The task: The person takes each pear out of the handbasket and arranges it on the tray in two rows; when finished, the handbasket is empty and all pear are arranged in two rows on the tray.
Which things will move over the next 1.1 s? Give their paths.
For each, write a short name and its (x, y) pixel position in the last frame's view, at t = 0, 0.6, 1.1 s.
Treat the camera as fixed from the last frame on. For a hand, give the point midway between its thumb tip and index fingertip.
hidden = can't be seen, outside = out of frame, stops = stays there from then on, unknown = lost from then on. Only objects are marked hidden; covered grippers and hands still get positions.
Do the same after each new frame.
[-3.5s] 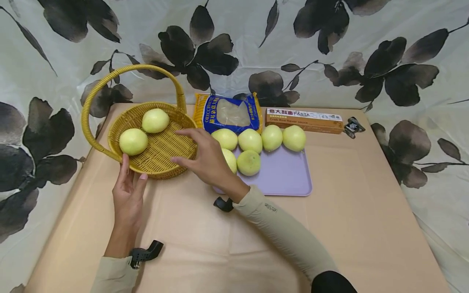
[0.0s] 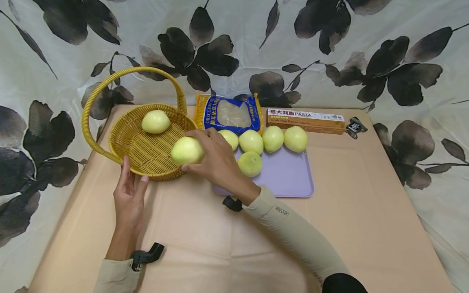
pale yellow-green pear: (188, 151) (239, 152) (278, 153)
right hand: (181, 152) (233, 152) (275, 153)

